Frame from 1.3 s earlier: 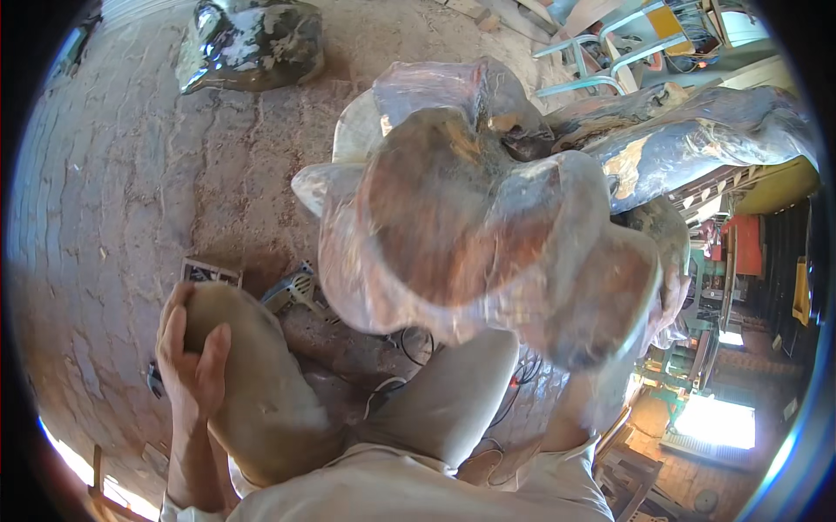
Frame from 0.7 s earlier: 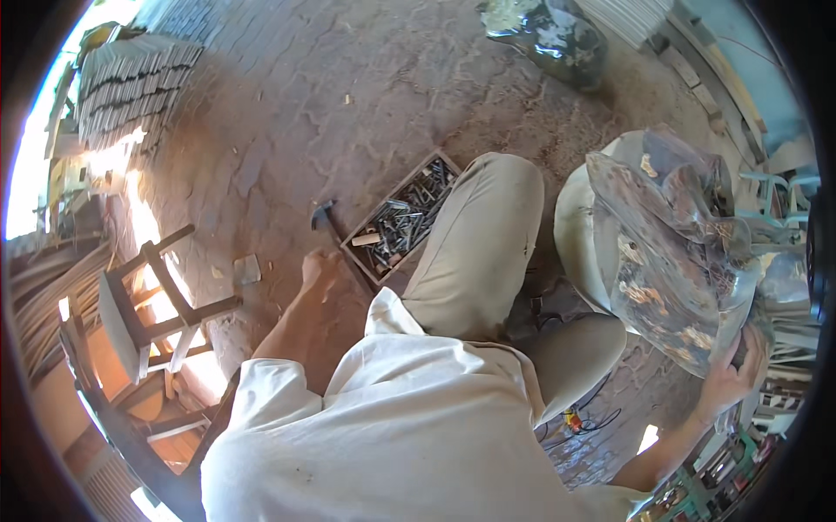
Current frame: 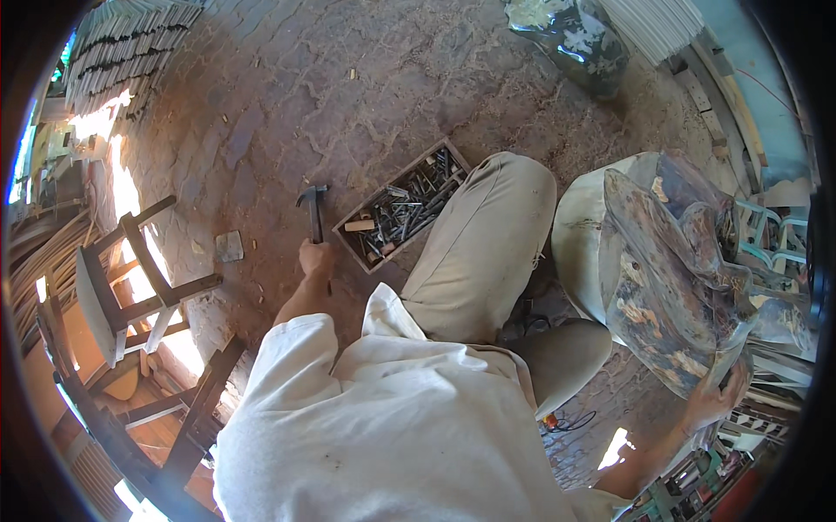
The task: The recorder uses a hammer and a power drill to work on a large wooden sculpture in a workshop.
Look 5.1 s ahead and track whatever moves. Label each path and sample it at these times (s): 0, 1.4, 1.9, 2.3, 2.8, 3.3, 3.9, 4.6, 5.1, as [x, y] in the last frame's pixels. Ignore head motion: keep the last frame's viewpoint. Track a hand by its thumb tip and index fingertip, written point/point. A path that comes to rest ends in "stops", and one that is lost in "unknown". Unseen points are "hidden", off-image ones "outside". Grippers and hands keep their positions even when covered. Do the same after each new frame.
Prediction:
claw hammer: [315, 222] [561, 228] [538, 259] [539, 252] [543, 247] [550, 244] [569, 269] [568, 252] [571, 253]
small metal punch: hidden [517, 261] [616, 316] [634, 298] [636, 284] stops
left hand: [325, 241]/[320, 244] [513, 262]/[508, 257] [493, 277]/[481, 276] [495, 278]/[485, 277] [501, 278]/[488, 279] [506, 275]/[485, 279] [503, 290]/[483, 280] [504, 278]/[483, 275] [503, 279]/[483, 276]
right hand: [723, 361]/[737, 356] [508, 287]/[526, 259] [609, 303]/[614, 298] [634, 294]/[642, 286] [633, 284]/[645, 278] [630, 284]/[644, 285] [630, 285]/[642, 287] [632, 297]/[643, 292] [630, 286]/[641, 285]

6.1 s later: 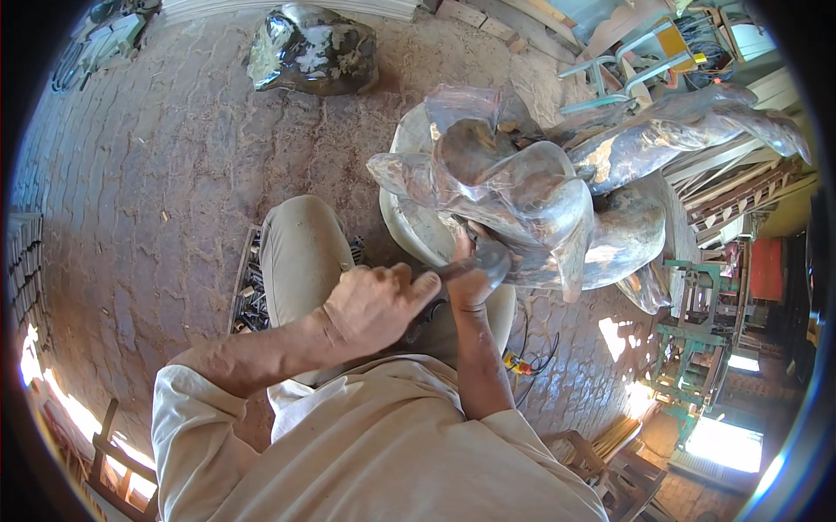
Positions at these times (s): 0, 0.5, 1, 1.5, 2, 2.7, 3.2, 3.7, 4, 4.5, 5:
claw hammer: [447, 273] [475, 334] [454, 283] [444, 269] [458, 331] [466, 329] [462, 279] [331, 291] [238, 324] [247, 327] hidden
small metal punch: [469, 232] [471, 234] [471, 231] [469, 231] [467, 231] [466, 231] [467, 233] [465, 230] [426, 278] hidden hidden
left hand: [411, 303]/[416, 296] [421, 319]/[433, 307] [411, 306]/[419, 293] [397, 292]/[419, 273] [404, 318]/[412, 311] [421, 326]/[429, 322] [408, 288]/[423, 279] [331, 317]/[327, 311] [264, 331]/[263, 314] [272, 347]/[270, 335] [246, 323]/[246, 323]
right hand: [460, 231]/[468, 224] [464, 231]/[470, 226] [464, 229]/[472, 224] [461, 229]/[469, 223] [459, 225]/[465, 225] [455, 225]/[464, 224] [459, 227]/[467, 225] [459, 225]/[466, 222] [417, 278]/[419, 276] [324, 352]/[326, 331] [400, 298]/[409, 287]

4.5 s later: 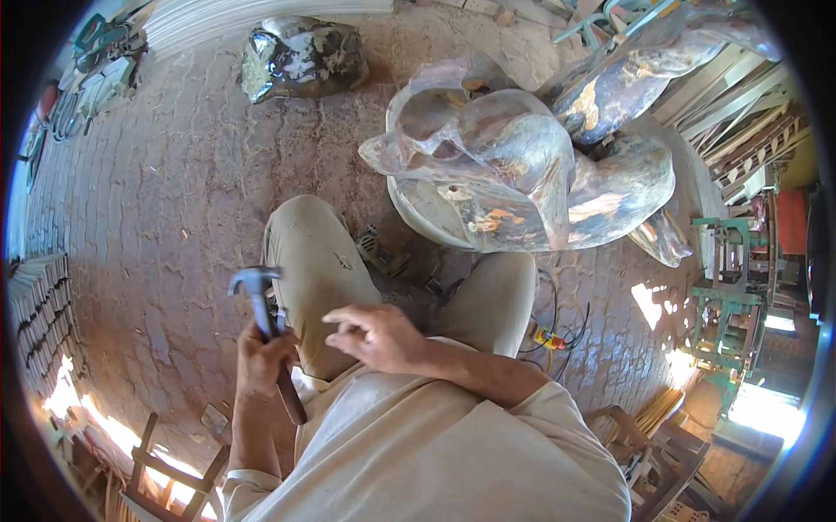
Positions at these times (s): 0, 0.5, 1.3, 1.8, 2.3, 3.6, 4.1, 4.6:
olive-green corded power drill: [379, 252] [379, 252] [370, 246] [433, 333] [408, 345] [385, 258] [334, 237] [371, 249]
olive-green corded power drill: hidden hidden hidden hidden hidden hidden [445, 394] [468, 386]
left hand: [290, 339]/[288, 328] [273, 324]/[274, 324] [227, 279]/[218, 269] [353, 367]/[362, 316] [364, 421]/[342, 374] [354, 261]/[350, 272] [334, 218]/[325, 226] [343, 242]/[343, 232]
right hand: [336, 337]/[338, 317] [419, 281]/[427, 270] [397, 275]/[402, 256] [469, 333]/[475, 310] [447, 284]/[429, 276] [430, 281]/[416, 276] [469, 407]/[465, 414] [456, 396]/[456, 405]

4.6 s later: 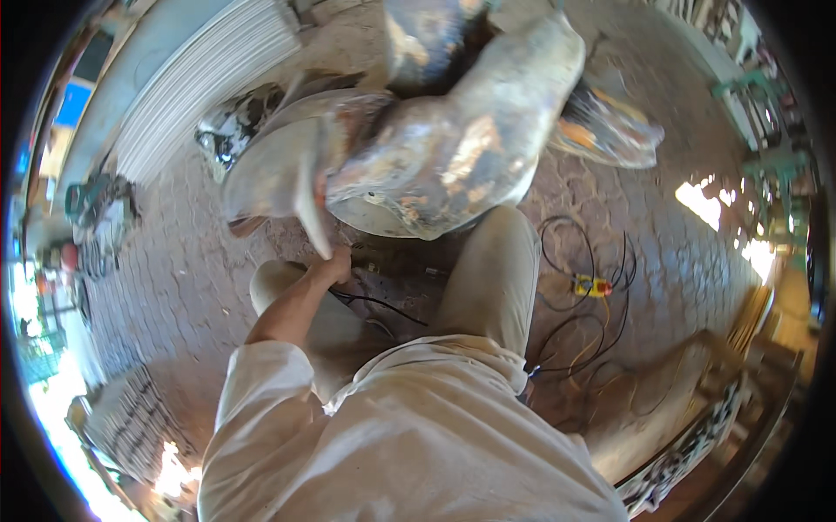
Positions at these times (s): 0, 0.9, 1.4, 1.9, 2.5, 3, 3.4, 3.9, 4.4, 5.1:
olive-green corded power drill: [370, 266] [347, 254] stops
olive-green corded power drill: [507, 368] [534, 330] [387, 378] [389, 340] [396, 321] [407, 314] [411, 289] [428, 287] [410, 272] [421, 290]
left hand: [345, 269]/[344, 260] [433, 401]/[444, 332] [368, 449]/[339, 404] [363, 437]/[331, 410] [354, 426]/[322, 396] [347, 413]/[332, 388] [337, 400]/[327, 361] [338, 397]/[326, 367] [333, 397]/[319, 374] [321, 408]/[316, 386]
right hand: [517, 374]/[521, 383] [646, 261]/[586, 258] [393, 287]/[388, 301] [366, 250]/[339, 268] [377, 229]/[337, 250] [386, 235]/[352, 244] [316, 411]/[284, 349] [319, 409]/[297, 352] [342, 422]/[317, 360] [315, 431]/[297, 372]

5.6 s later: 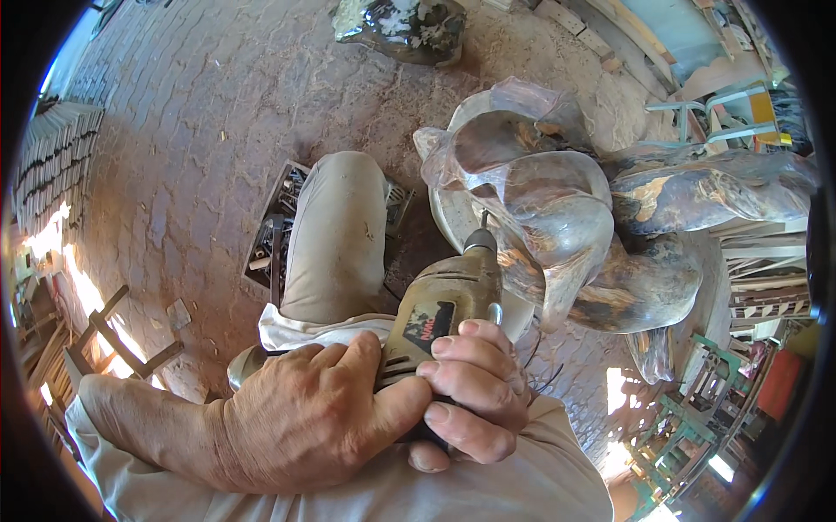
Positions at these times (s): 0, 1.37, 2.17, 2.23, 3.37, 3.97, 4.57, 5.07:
olive-green corded power drill: [441, 313] [428, 331] [420, 340] [397, 350] [404, 388] [494, 422] [441, 396] [406, 376]
left hand: [390, 419]/[400, 393] [344, 443]/[363, 405] [322, 425]/[324, 390] [311, 415]/[304, 387] [321, 424]/[345, 380] [486, 256]/[480, 243] [470, 204]/[463, 202] [470, 186]/[463, 183]
right hand: [420, 459]/[440, 405] [384, 476]/[398, 432] [376, 465]/[405, 413] [395, 450]/[426, 399] [500, 350]/[450, 328] [510, 400]/[514, 405] [420, 376]/[425, 382] [411, 373]/[414, 378]

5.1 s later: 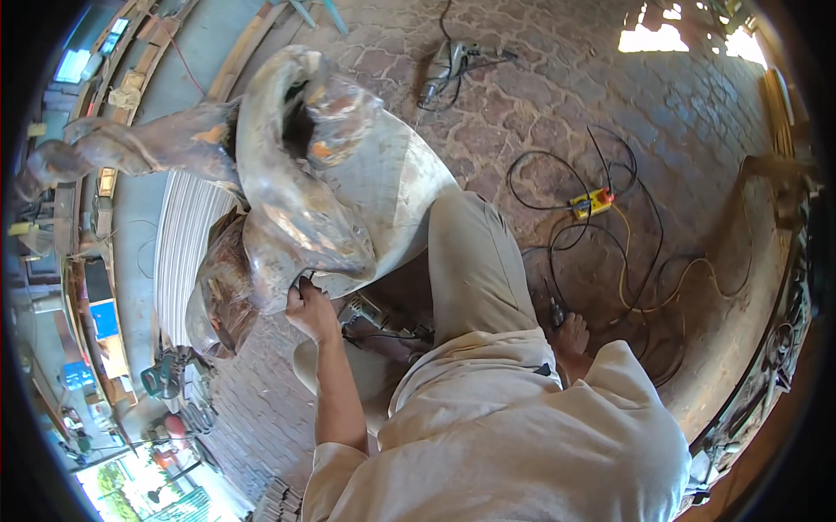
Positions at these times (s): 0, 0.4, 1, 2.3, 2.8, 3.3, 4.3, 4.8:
left hand: [307, 277]/[312, 277] [298, 281]/[300, 280] [298, 280]/[296, 278] [311, 277]/[313, 281] [325, 271]/[324, 275] [334, 267]/[333, 269] [348, 300]/[351, 302] [480, 332]/[480, 332]
right hand: [557, 321]/[570, 316] [550, 329]/[567, 319] [551, 329]/[564, 322] [563, 321]/[576, 315] [573, 288]/[583, 278] [340, 62]/[332, 20] [315, 65]/[331, 37] [301, 82]/[326, 50]

